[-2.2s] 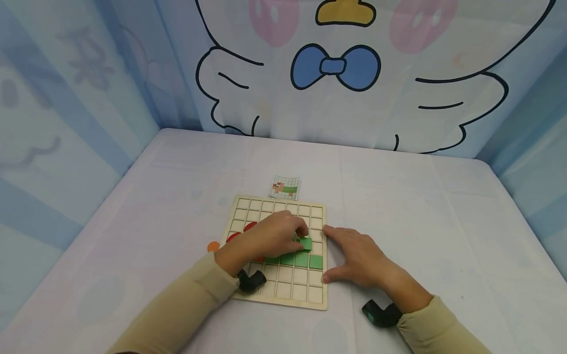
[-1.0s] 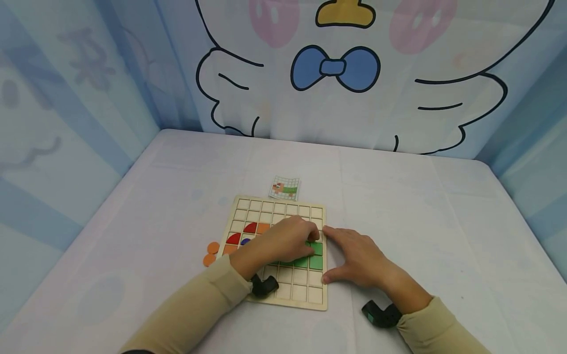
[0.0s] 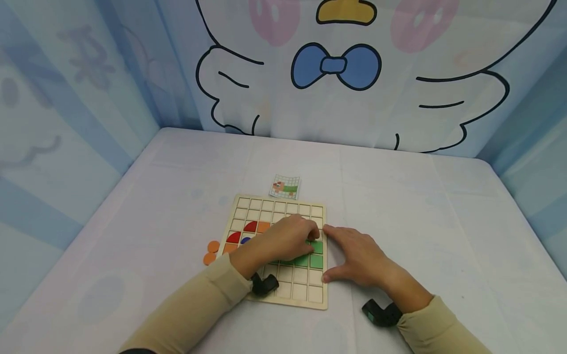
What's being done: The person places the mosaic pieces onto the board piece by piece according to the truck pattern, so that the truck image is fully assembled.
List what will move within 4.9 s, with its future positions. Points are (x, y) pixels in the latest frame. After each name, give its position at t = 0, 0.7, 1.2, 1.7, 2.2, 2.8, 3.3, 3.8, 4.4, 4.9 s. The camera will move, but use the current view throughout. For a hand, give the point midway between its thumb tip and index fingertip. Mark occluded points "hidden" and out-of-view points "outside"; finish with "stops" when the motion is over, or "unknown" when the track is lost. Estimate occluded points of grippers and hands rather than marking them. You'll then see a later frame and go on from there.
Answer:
left hand: (317, 243) (306, 240) (285, 236) (259, 233) (231, 232) (220, 241) (218, 243) (218, 243) (218, 242) (227, 244)

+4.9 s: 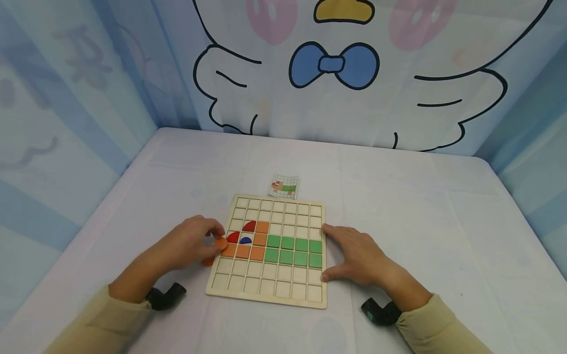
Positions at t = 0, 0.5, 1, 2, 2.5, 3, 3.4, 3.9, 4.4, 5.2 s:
orange round piece: (221, 244) (238, 250) (257, 257) (294, 266) (298, 269) (300, 271) stops
left hand: (226, 244) (243, 249) (263, 257) (298, 264) (302, 268) (303, 268) (303, 271) (303, 272) (301, 265) (264, 249)

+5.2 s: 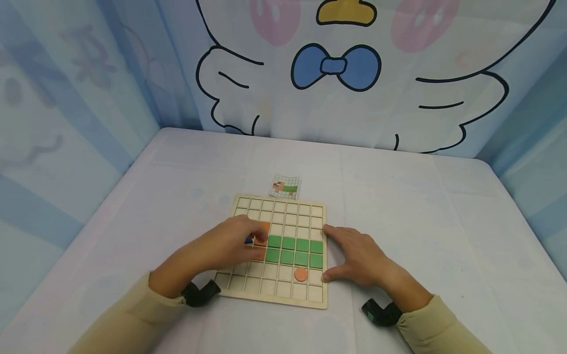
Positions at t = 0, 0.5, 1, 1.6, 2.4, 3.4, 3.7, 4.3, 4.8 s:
orange round piece: (209, 259) (209, 259) (209, 259) (209, 260) (209, 260) (209, 258) (211, 255) (224, 256) (234, 263)
left hand: (266, 249) (240, 247) (219, 254) (215, 261) (217, 259) (217, 256) (219, 254) (231, 257) (240, 262)

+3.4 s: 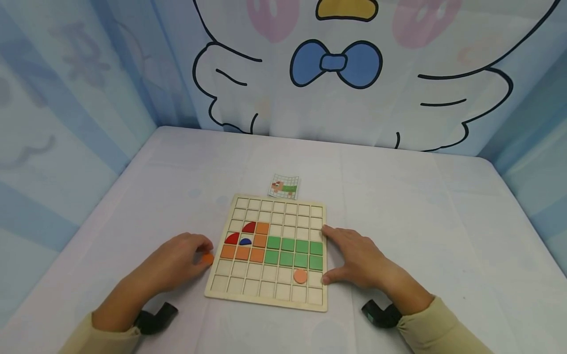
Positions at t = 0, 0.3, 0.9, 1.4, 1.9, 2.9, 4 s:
orange round piece: (206, 260) (209, 257) (222, 258) (233, 265) (236, 267) stops
left hand: (215, 258) (217, 256) (229, 259) (239, 264) (241, 266) (243, 267) (243, 260)

